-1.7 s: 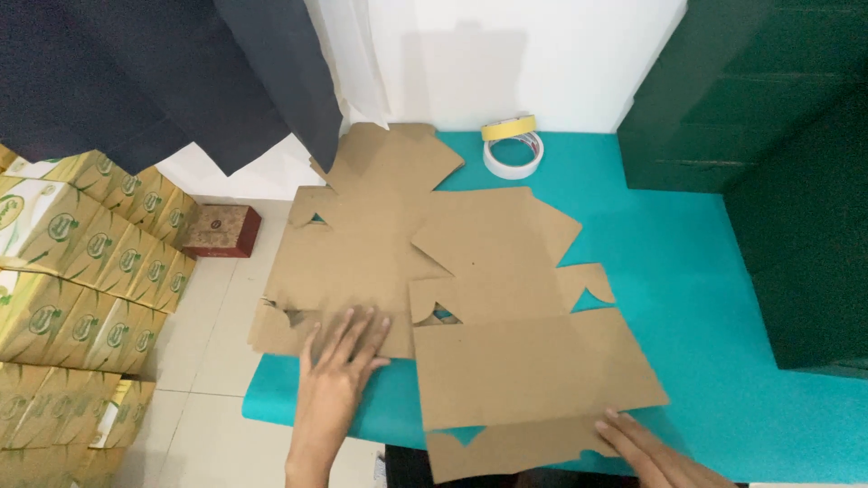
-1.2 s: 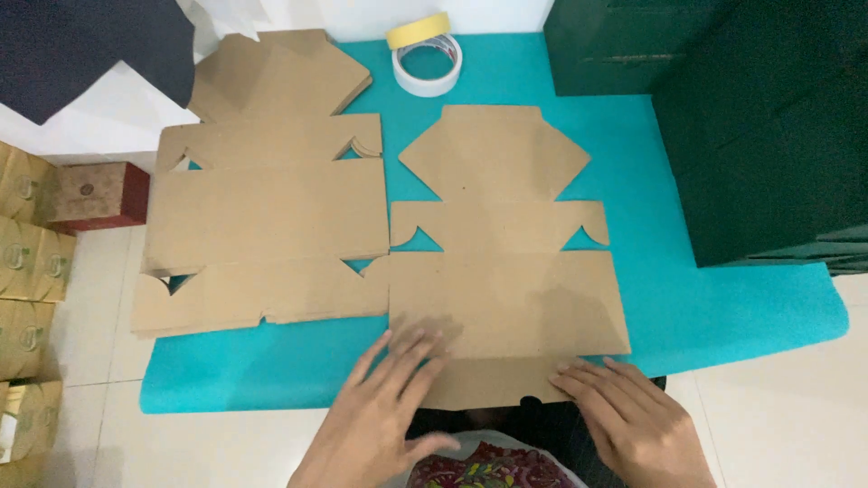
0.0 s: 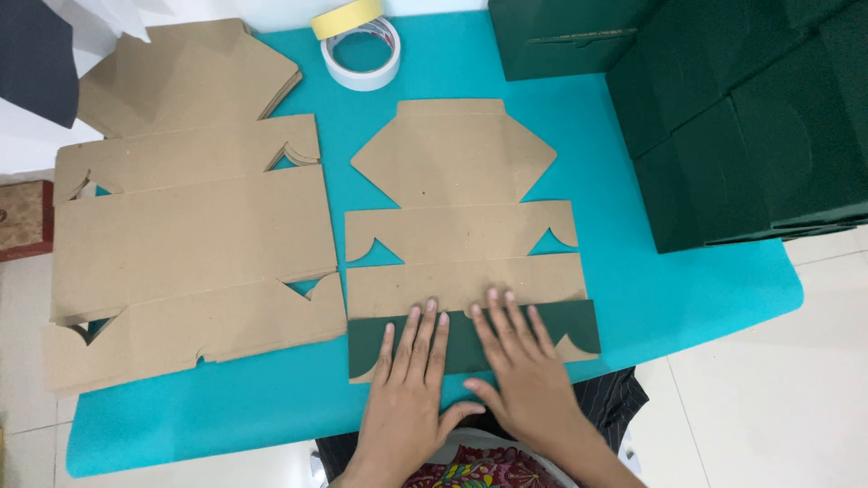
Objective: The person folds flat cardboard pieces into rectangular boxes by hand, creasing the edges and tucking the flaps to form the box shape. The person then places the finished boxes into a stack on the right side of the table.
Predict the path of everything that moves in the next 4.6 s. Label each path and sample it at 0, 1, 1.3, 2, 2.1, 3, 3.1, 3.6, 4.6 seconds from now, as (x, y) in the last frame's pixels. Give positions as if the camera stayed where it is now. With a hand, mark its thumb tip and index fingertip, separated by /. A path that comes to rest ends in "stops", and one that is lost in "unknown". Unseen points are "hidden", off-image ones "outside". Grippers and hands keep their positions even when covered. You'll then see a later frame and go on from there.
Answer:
brown and green cardboard box blank: (464, 251) (470, 293) (474, 290) (472, 241) (469, 241) (473, 241) (482, 245) (514, 283) (450, 296)
left hand: (490, 405)/(447, 316) (449, 425)/(460, 377) (430, 373)/(435, 362) (437, 234)/(441, 203) (442, 236)/(449, 201) (464, 252)/(475, 206) (475, 255)/(492, 213) (534, 258)/(539, 245) (422, 372)/(397, 299)
right hand: (461, 380)/(472, 308) (546, 415)/(514, 367) (571, 376)/(549, 356) (512, 250)/(503, 209) (504, 252)/(497, 204) (531, 245)/(536, 203) (534, 259)/(551, 225) (511, 342)/(556, 334) (574, 301)/(616, 260)

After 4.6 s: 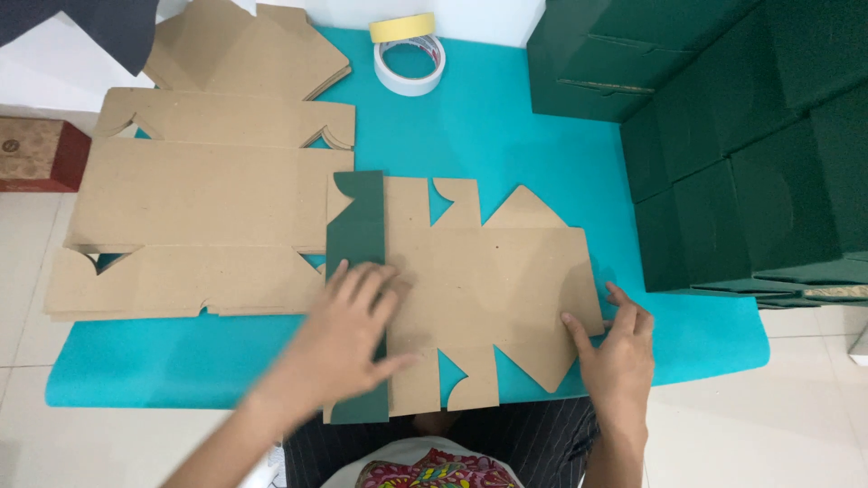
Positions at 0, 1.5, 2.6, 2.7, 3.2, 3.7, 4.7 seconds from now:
left hand: (419, 356)/(409, 282) (467, 373)/(484, 324) (505, 431)/(519, 342) (503, 428)/(519, 341) (504, 423)/(515, 341) (499, 418)/(515, 335) (464, 380)/(471, 337)
right hand: (567, 318)/(611, 287) (519, 404)/(565, 317) (517, 332)/(606, 279) (527, 338)/(608, 293) (581, 335)/(589, 333) (539, 326)/(617, 298) (513, 376)/(510, 335)

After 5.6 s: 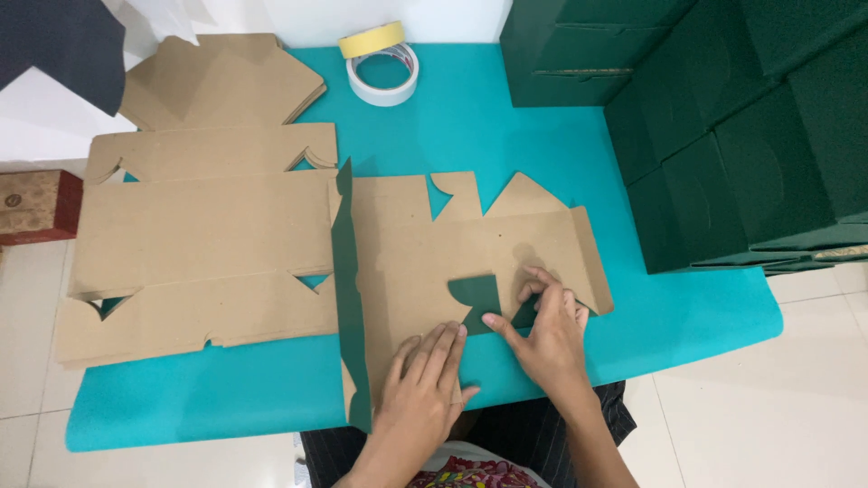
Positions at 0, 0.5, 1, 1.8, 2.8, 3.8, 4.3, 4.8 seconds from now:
brown and green cardboard box blank: (454, 271) (427, 284) (421, 280) (418, 270) (430, 268) (429, 262) (426, 265) (438, 261)
left hand: (480, 386)/(462, 328) (422, 413)/(395, 329) (372, 358)/(356, 337) (373, 324)/(331, 276) (491, 324)/(502, 231) (514, 300)/(515, 199) (512, 293)/(513, 224) (469, 206)/(453, 166)
right hand: (487, 320)/(524, 298) (486, 324)/(465, 315) (443, 365)/(454, 343) (376, 410)/(377, 328) (547, 279)/(540, 261) (532, 231)/(551, 195) (554, 237)/(529, 210) (515, 231)/(528, 210)

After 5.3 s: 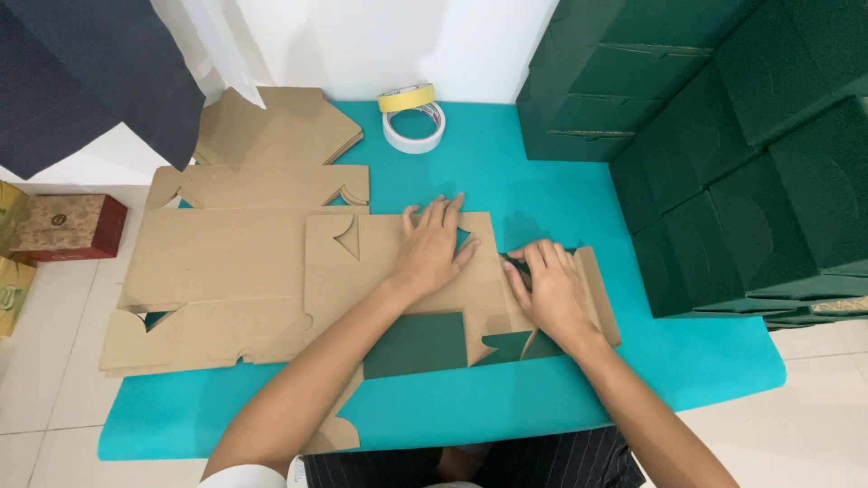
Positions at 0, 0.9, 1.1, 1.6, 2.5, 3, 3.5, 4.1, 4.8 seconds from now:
brown and green cardboard box blank: (448, 294) (450, 301) (452, 309) (434, 301) (435, 317) (437, 314) (442, 306) (465, 310) (469, 304)
left hand: (474, 243)/(462, 201) (482, 308)/(480, 276) (470, 291)/(474, 272) (373, 277)/(369, 205) (365, 293)/(378, 262) (354, 301)/(361, 268) (301, 422)/(314, 408) (386, 401)/(396, 383) (378, 388)/(375, 377)
right hand: (508, 266)/(516, 262) (523, 271)/(492, 270) (517, 273)/(493, 269) (521, 254)/(493, 252) (463, 275)/(439, 267) (482, 276)/(448, 264) (478, 380)/(483, 339) (436, 383)/(431, 374) (437, 370)/(435, 367)

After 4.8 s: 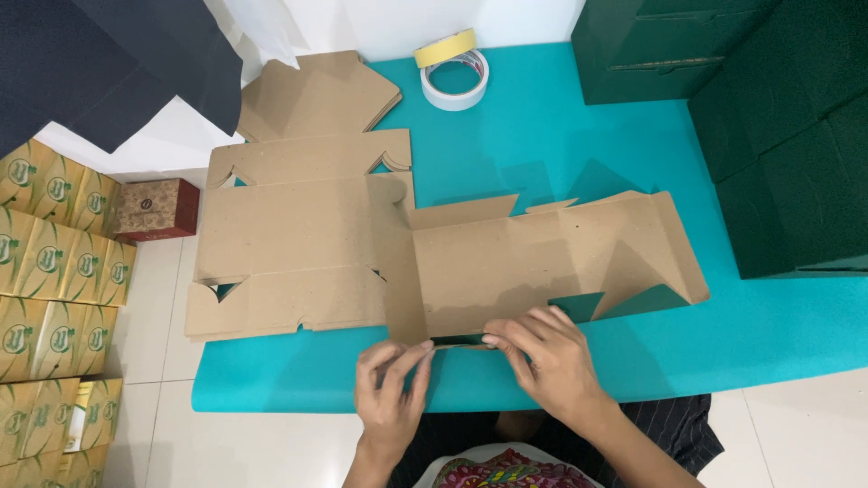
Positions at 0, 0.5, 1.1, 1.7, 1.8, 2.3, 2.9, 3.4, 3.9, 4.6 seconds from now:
brown and green cardboard box blank: (522, 268) (520, 267) (531, 268) (532, 270) (533, 270) (552, 267) (545, 263) (530, 259) (547, 236) (548, 263)
left hand: (430, 353)/(427, 343) (443, 355)/(451, 336) (461, 355)/(475, 329) (462, 333)/(458, 335) (461, 332)/(460, 337) (464, 336)/(469, 341) (474, 335)/(481, 341) (474, 337)/(479, 340) (377, 349)/(385, 327) (490, 327)/(508, 314)
right hand: (490, 336)/(487, 334) (488, 340)/(482, 334) (497, 340)/(486, 326) (600, 347)/(599, 332) (596, 351)/(585, 343) (550, 336)/(537, 329) (526, 344)/(521, 328) (500, 365)/(496, 329) (595, 300)/(570, 285) (616, 383)/(581, 382)

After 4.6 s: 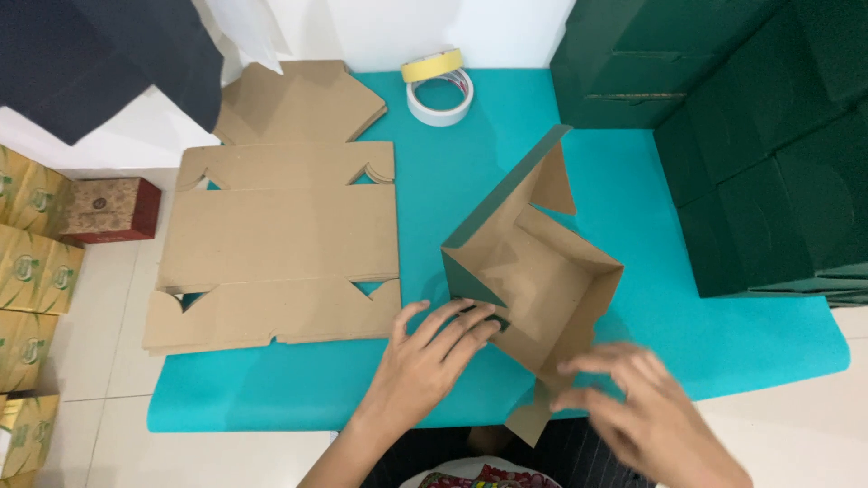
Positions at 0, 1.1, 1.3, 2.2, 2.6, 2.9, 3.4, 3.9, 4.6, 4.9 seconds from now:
brown and green cardboard box blank: (529, 278) (542, 281) (543, 284) (508, 261) (512, 261) (515, 266) (519, 272) (512, 274) (516, 280) (530, 284)
left hand: (473, 340)/(491, 327) (506, 340)/(496, 335) (499, 342)/(499, 339) (414, 313)/(428, 316) (416, 322)/(433, 324) (443, 341)/(451, 335) (467, 348)/(474, 343) (450, 340)/(460, 340) (478, 357)/(494, 336) (484, 371)/(499, 345)
right hand: (593, 396)/(560, 395) (549, 371)/(561, 371) (541, 367)/(546, 374) (549, 352)/(541, 344) (555, 350)/(549, 345) (542, 352)/(539, 349) (536, 354)/(529, 353) (529, 359)/(521, 361) (514, 361)/(507, 357) (556, 344)/(542, 326)

